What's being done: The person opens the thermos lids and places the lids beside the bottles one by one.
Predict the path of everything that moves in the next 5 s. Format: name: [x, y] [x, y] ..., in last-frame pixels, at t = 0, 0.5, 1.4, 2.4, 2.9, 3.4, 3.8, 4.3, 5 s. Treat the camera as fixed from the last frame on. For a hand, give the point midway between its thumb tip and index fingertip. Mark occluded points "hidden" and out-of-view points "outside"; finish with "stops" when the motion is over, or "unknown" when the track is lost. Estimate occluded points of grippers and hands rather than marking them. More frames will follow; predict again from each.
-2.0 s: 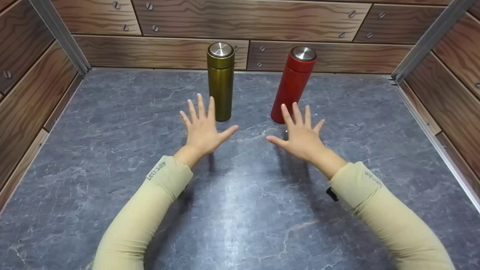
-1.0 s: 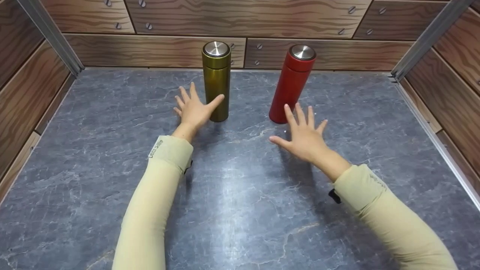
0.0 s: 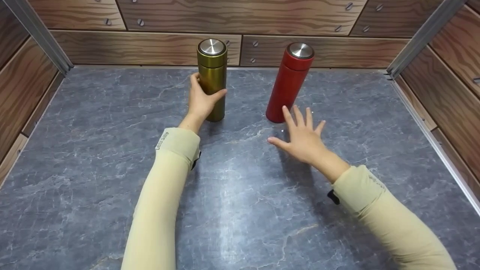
gold thermos bottle: [214, 90] [211, 94] [212, 105] [221, 114] [226, 116] [232, 117] stops
gold thermos lid: [212, 52] [210, 57] [220, 68] [241, 83] [249, 86] [257, 89] [259, 89] stops
left hand: [222, 86] [220, 90] [222, 103] [231, 115] [236, 118] [243, 121] [245, 122] stops

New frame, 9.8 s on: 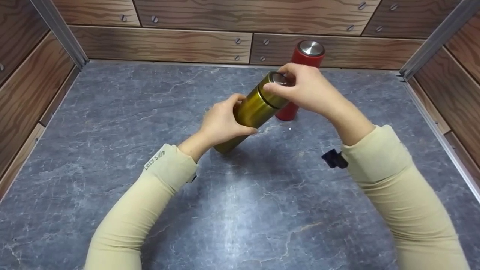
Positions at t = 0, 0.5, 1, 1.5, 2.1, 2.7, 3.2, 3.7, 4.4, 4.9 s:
gold thermos bottle: [248, 117] [248, 117] [248, 117] [248, 116] [248, 117] [248, 117] [243, 115] [237, 109] [234, 104] [232, 101]
gold thermos lid: [275, 89] [275, 88] [275, 87] [273, 85] [275, 87] [274, 88] [283, 78] [298, 85] [293, 111] [287, 118]
left hand: [260, 120] [260, 120] [260, 120] [258, 119] [259, 120] [259, 120] [256, 119] [249, 112] [245, 107] [242, 104]
right hand: [277, 88] [275, 83] [274, 85] [275, 86] [274, 90] [274, 92] [282, 85] [298, 90] [293, 114] [289, 122]

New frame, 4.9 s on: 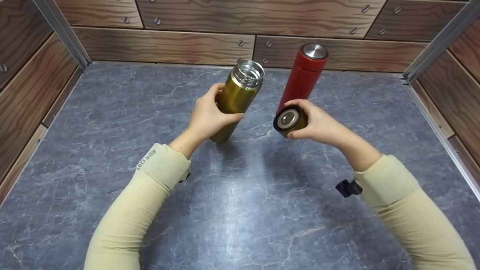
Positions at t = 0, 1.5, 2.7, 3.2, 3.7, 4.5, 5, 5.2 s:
gold thermos bottle: [235, 103] [226, 96] [219, 91] [224, 87] [229, 83] stops
gold thermos lid: [290, 121] [254, 144] [249, 145] stops
left hand: [245, 107] [236, 99] [229, 93] [233, 89] [238, 84] [238, 85] [235, 86] [227, 93]
right hand: [292, 126] [261, 149] [258, 140] [269, 137] [279, 133] [283, 132] [283, 129] [287, 122]

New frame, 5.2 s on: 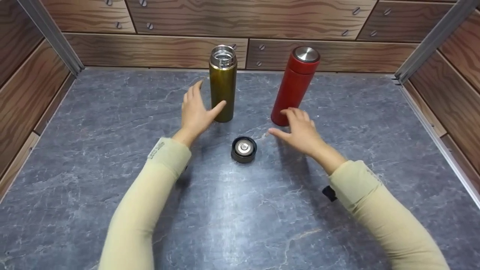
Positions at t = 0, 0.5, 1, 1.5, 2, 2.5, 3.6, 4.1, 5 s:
red thermos bottle: [292, 92] [292, 92] [292, 92] [292, 92] [292, 92] [292, 92] [282, 91] [272, 88] [256, 96]
red thermos lid: [305, 59] [305, 59] [305, 59] [305, 59] [305, 59] [305, 59] [294, 58] [291, 55] [281, 63]
left hand: [221, 97] [212, 110] [226, 114] [246, 114] [269, 105] [285, 96] [288, 93] [279, 92] [264, 101]
right hand: [281, 125] [291, 123] [302, 123] [309, 121] [313, 122] [319, 123] [321, 124] [317, 123] [311, 119]

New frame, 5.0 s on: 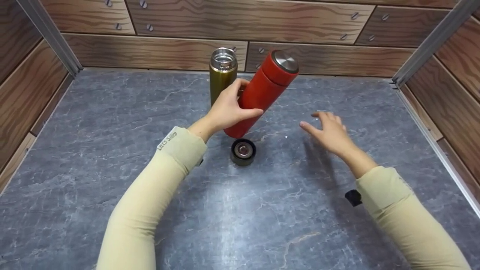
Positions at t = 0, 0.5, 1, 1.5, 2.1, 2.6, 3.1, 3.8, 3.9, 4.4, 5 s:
red thermos bottle: [257, 99] [245, 104] [240, 110] [241, 111] [242, 112] [241, 111] [241, 113] stops
red thermos lid: [281, 67] [276, 75] [272, 83] [274, 86] [275, 87] [274, 89] [273, 90] stops
left hand: [264, 104] [254, 109] [250, 114] [252, 115] [253, 116] [251, 115] [249, 117] stops
right hand: [310, 123] [305, 117] [303, 102] [293, 82] [280, 86] [278, 89] [276, 92] [270, 90] [271, 88] [273, 91] [276, 88]

